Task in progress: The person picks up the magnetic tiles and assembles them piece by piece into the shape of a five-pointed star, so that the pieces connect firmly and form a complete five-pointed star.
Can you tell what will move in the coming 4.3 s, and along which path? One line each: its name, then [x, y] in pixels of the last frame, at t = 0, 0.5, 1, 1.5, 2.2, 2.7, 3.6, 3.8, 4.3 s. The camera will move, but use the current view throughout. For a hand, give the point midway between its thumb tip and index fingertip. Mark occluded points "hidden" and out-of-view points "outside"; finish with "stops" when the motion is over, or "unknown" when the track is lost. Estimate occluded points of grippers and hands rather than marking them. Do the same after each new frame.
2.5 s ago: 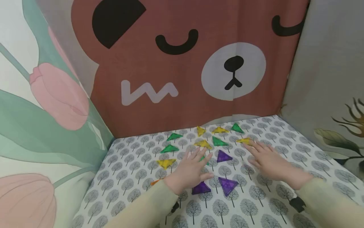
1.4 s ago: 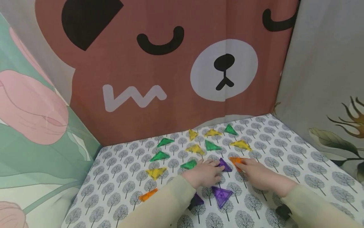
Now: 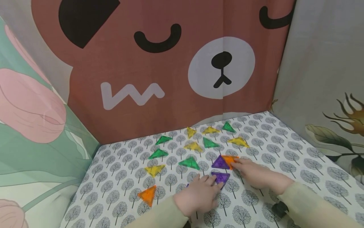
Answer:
purple triangle tile: [192, 195] [192, 195] [192, 195] [220, 197] [244, 183] [241, 168] [239, 175] stops
orange triangle tile: [148, 195] [148, 195] [148, 195] [148, 195] [148, 195] [148, 195] [148, 195] [154, 195] [169, 196]
left hand: [224, 195] [222, 187] [190, 208] [216, 213] [251, 202] [253, 182] [181, 181] [160, 191] [173, 210]
right hand: [236, 168] [237, 169] [237, 169] [239, 167] [238, 163] [237, 161] [239, 171] stops

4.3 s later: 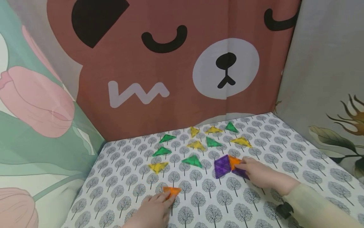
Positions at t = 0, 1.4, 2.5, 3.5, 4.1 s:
orange triangle tile: [172, 192] [226, 178] [215, 175] stops
green triangle tile: [193, 161] [193, 161] [191, 161] [186, 169] [185, 170]
yellow triangle tile: [158, 167] [158, 167] [161, 166] [177, 175] [180, 175]
left hand: [176, 205] [228, 185] [158, 169] [177, 182] [178, 183]
right hand: [241, 171] [244, 168] [201, 162] [194, 175] [190, 183]

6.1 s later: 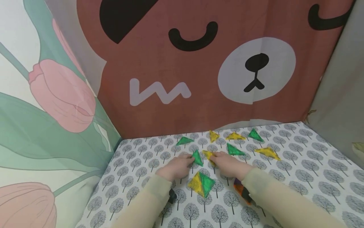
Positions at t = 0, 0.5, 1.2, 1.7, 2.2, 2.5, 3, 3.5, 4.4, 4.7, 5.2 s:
green triangle tile: [184, 141] [184, 141] [186, 141] [189, 139] [190, 138] [192, 142] stops
yellow triangle tile: [213, 136] [213, 136] [212, 135] [201, 140] stops
yellow triangle tile: [268, 153] [268, 153] [268, 153] [268, 153] [268, 153] [268, 153] [267, 152] [267, 151] [246, 150] [245, 151] [246, 154]
left hand: [194, 162] [197, 163] [182, 142] [187, 144] [191, 144] [192, 143] [203, 138] [236, 158] [237, 160] [237, 160] [235, 155]
right hand: [217, 162] [212, 163] [216, 138] [204, 145] [200, 146] [201, 146] [231, 134] [274, 155] [250, 157] [249, 158] [251, 156]

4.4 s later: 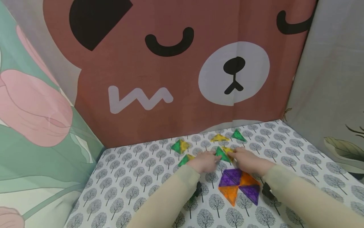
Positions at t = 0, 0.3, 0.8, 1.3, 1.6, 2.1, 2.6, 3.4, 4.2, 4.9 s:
yellow triangle tile: [220, 138] [220, 138] [220, 138] [221, 138] [220, 139] [222, 141] [214, 143] [212, 139] stops
green triangle tile: [238, 136] [238, 136] [238, 136] [236, 134] [235, 133] [237, 137] [233, 137] [217, 138] stops
left hand: [221, 161] [221, 162] [219, 157] [216, 140] [216, 143] [218, 143] [214, 141] [212, 139] [217, 162] [217, 181]
right hand: [233, 158] [232, 158] [234, 156] [239, 137] [238, 139] [240, 141] [239, 144] [223, 143] [254, 161] [265, 181]

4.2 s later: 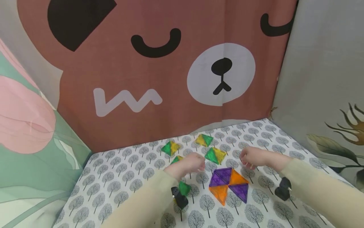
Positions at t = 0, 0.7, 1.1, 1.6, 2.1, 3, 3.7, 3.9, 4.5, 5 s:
purple triangle tile: [241, 191] [240, 192] [240, 193] [239, 193] [241, 197] [239, 197] [239, 198] [239, 199] [239, 199] [236, 198]
orange triangle tile: [220, 193] [219, 193] [220, 195] [218, 193] [218, 198] stops
left hand: [207, 162] [207, 181] [207, 182] [209, 185] [212, 188] [212, 188] [210, 190] stops
right hand: [242, 159] [253, 179] [252, 181] [249, 182] [245, 185] [247, 186] [244, 189] stops

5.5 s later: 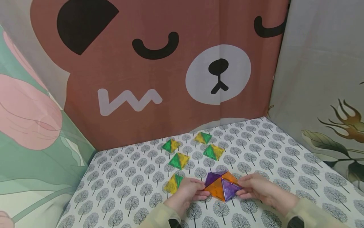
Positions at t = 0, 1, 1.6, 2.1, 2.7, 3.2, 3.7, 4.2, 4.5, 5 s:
green triangle tile: [179, 181] [179, 181] [180, 185] [181, 183] [213, 168] [224, 167] stops
yellow triangle tile: [171, 185] [171, 185] [172, 187] [172, 185] [204, 168] [214, 167] stops
left hand: [207, 186] [165, 175] [167, 185] [169, 185] [198, 167] [210, 167] [210, 169] [211, 171] [209, 171] [209, 169]
right hand: [240, 185] [222, 170] [191, 181] [189, 180] [220, 165] [230, 167] [229, 169] [229, 170] [229, 170] [224, 166]

